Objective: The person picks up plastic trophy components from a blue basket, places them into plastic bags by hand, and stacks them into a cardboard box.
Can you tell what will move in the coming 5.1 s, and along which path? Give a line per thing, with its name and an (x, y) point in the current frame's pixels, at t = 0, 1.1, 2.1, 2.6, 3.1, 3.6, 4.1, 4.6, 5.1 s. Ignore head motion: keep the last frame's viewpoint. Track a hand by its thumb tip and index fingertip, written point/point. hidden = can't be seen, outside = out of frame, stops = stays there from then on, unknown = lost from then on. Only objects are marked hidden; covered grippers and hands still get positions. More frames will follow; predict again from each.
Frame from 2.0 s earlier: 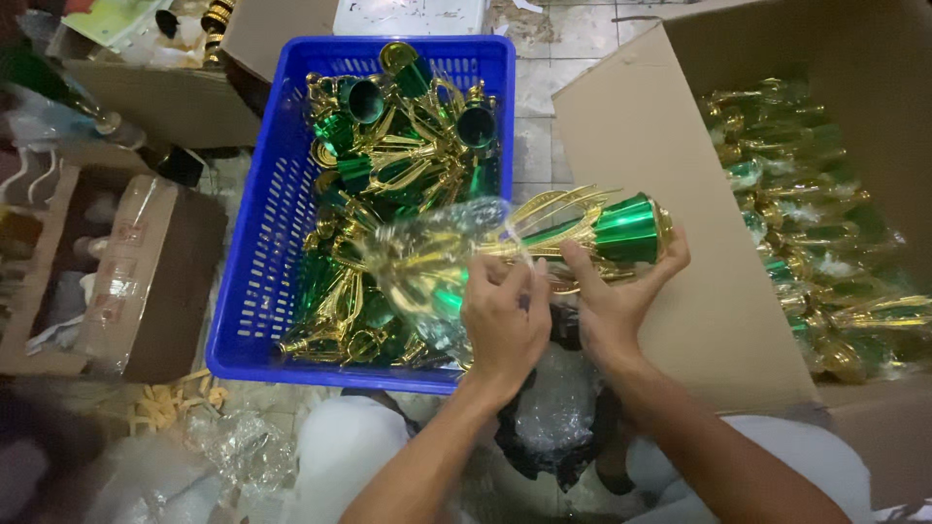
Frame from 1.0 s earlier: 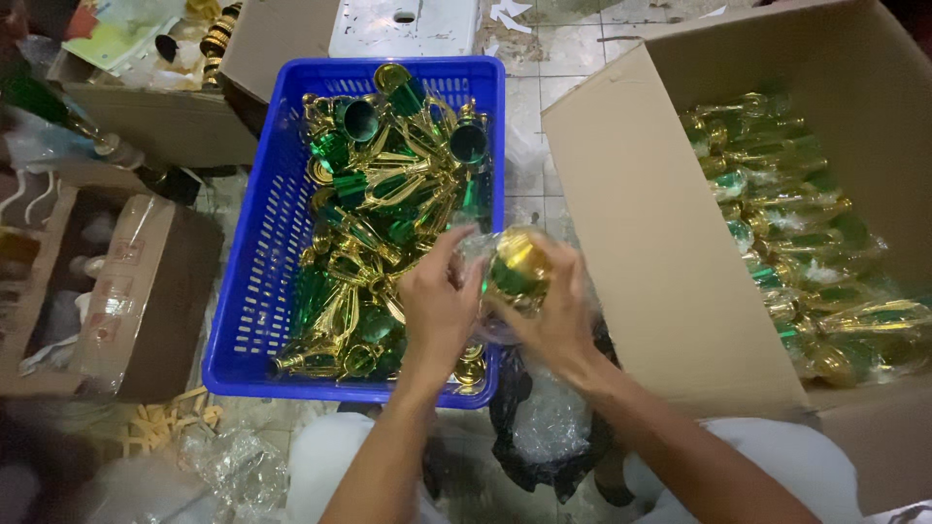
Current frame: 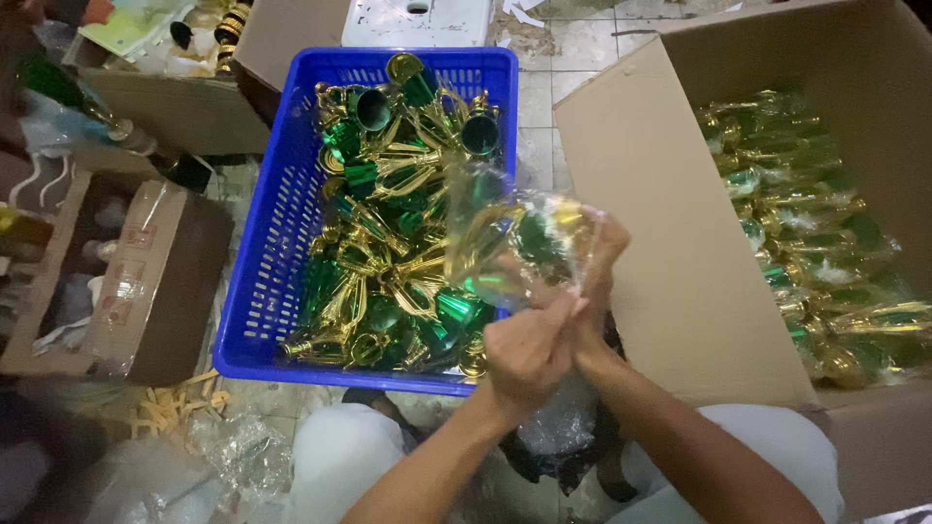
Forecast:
green and gold trophy piece: (533, 242) (503, 258) (465, 290) (439, 283) (438, 286) (463, 298) (460, 250) (519, 319) (676, 355)
clear plastic bag: (517, 245) (492, 252) (462, 287) (449, 291) (444, 286) (469, 302) (467, 252) (528, 312) (665, 346)
left hand: (575, 317)/(582, 310) (547, 286)/(500, 249) (459, 293)/(460, 284) (459, 293)/(470, 286) (420, 250)/(427, 244) (440, 255)/(444, 250) (401, 297)/(396, 282) (455, 293)/(459, 284) (569, 290)/(570, 278)
right hand: (534, 248)/(574, 218) (497, 296)/(520, 253) (468, 334)/(462, 299) (466, 315)/(465, 306) (450, 320)/(436, 281) (482, 304)/(506, 264) (557, 241)/(559, 252) (639, 307)/(647, 310) (775, 299)/(734, 317)

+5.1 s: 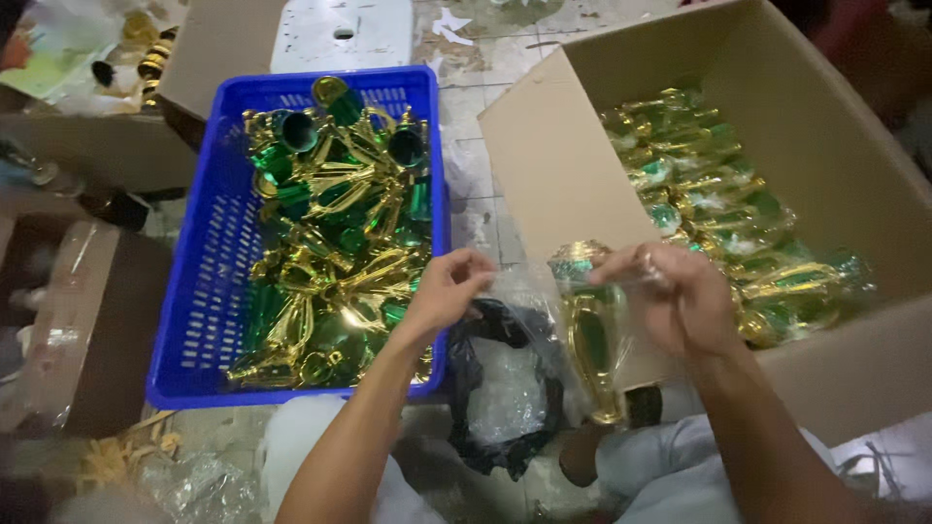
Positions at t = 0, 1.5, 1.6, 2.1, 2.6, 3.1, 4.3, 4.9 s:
green and gold trophy piece: (590, 327) (537, 357) (538, 351) (528, 338) (531, 333) (541, 306) (519, 330) (511, 293)
clear plastic bag: (580, 320) (536, 350) (536, 345) (527, 335) (528, 326) (533, 299) (519, 327) (511, 296)
left hand: (495, 282)/(496, 270) (550, 308)/(550, 301) (544, 295)/(547, 292) (532, 288)/(535, 281) (507, 270)/(523, 265) (503, 292)/(504, 276) (514, 306)/(517, 294) (506, 313)/(511, 312)
right hand: (659, 264)/(628, 285) (534, 296)/(542, 324) (537, 293)/(545, 301) (520, 313)/(515, 306) (529, 291)/(517, 292) (579, 251)/(561, 266) (523, 288)/(509, 271) (516, 300)/(502, 304)

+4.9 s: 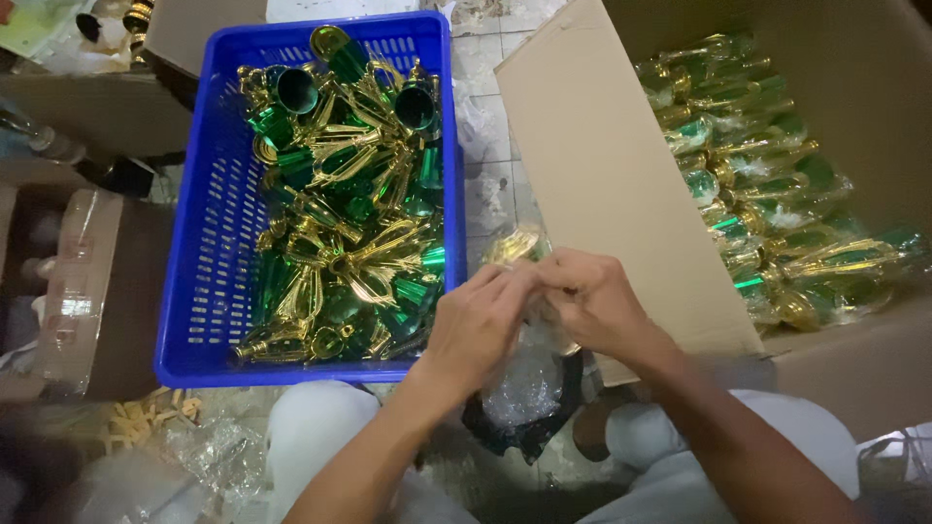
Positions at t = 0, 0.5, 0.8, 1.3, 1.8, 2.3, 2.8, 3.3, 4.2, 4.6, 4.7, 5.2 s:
green and gold trophy piece: (530, 277) (508, 284) (517, 305) (508, 298) (505, 306) (508, 288) (505, 302) (510, 280) (513, 295) (521, 300) (512, 303) (524, 326)
clear plastic bag: (530, 279) (508, 287) (517, 305) (508, 298) (505, 306) (508, 288) (505, 302) (510, 280) (513, 295) (518, 300) (512, 303) (518, 323)
left hand: (524, 298)/(530, 297) (532, 302)/(532, 297) (501, 281)/(515, 270) (486, 299)/(504, 290) (502, 296)/(518, 283) (497, 286)/(517, 270) (512, 283)/(514, 287) (506, 271)/(509, 274) (495, 288)/(500, 284) (496, 283)/(501, 287) (500, 286)/(504, 291) (496, 277)/(505, 283)
right hand: (535, 284)/(519, 288) (512, 303)/(514, 309) (509, 294)/(495, 289) (512, 279)/(521, 308) (515, 272)/(497, 261) (519, 267)/(499, 243) (515, 271)/(492, 239) (521, 290)/(510, 230) (512, 275)/(501, 271) (521, 286)/(505, 268) (525, 287)/(506, 271) (515, 284)/(528, 274)

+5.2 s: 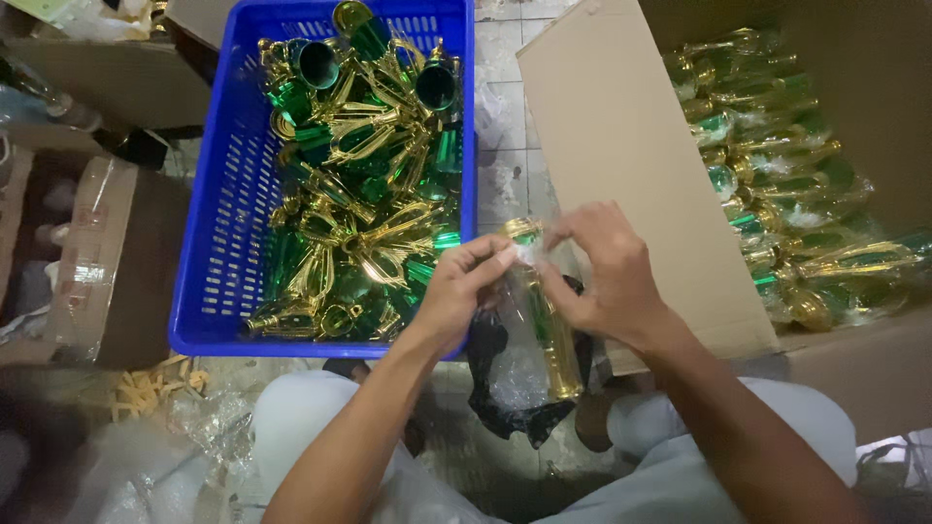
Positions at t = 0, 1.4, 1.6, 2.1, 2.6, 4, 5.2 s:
green and gold trophy piece: (542, 309) (513, 265) (517, 235) (498, 267) (515, 273) (547, 303) (531, 273)
clear plastic bag: (536, 306) (513, 265) (517, 240) (498, 267) (515, 273) (544, 301) (531, 273)
left hand: (516, 259)/(524, 265) (502, 246)/(500, 255) (500, 242)/(502, 252) (476, 219)/(473, 229) (517, 251)/(508, 259) (522, 269)/(527, 269) (516, 254)/(516, 260)
right hand: (536, 266)/(549, 256) (533, 274)/(519, 260) (537, 260)/(532, 253) (515, 289)/(530, 294) (520, 274)/(527, 275) (531, 254)/(533, 272) (523, 258)/(519, 250)

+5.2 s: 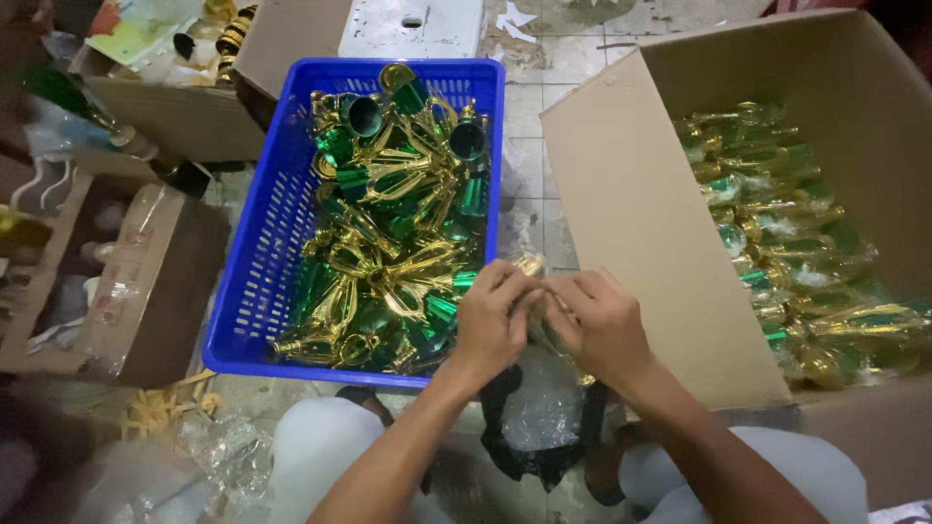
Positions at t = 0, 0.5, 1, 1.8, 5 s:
green and gold trophy piece: (552, 313) (562, 363) (568, 334) (575, 333) (868, 324)
clear plastic bag: (552, 313) (559, 358) (565, 331) (574, 327) (868, 324)
left hand: (538, 294)/(537, 300) (548, 301)/(543, 309) (547, 296)/(537, 306) (526, 270)/(532, 280) unknown
right hand: (545, 298)/(541, 290) (542, 328)/(555, 321) (558, 313)/(561, 306) (548, 326)/(574, 278) (844, 329)/(849, 323)

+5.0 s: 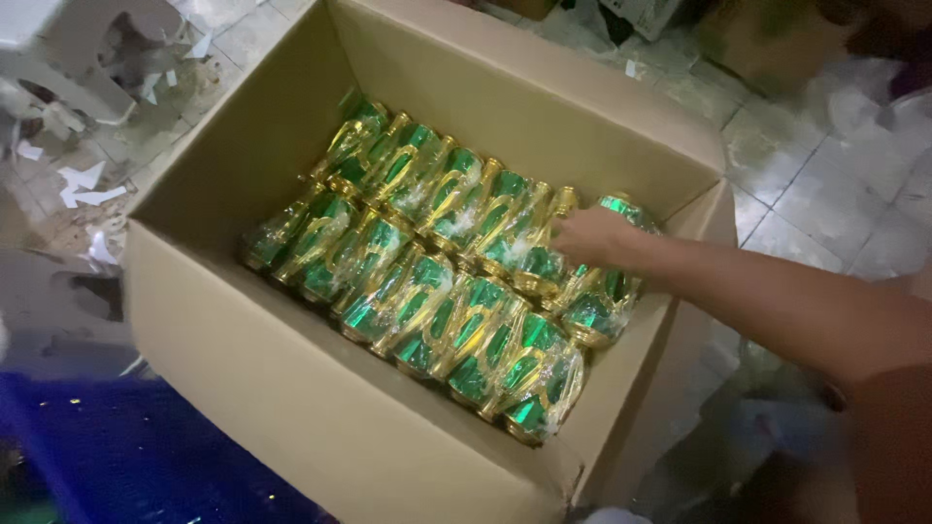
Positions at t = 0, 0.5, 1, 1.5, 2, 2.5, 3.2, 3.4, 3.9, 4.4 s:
right hand: (569, 261)/(568, 252) (525, 307)/(518, 273) outside outside outside outside outside outside/(262, 505) outside/(242, 505) outside

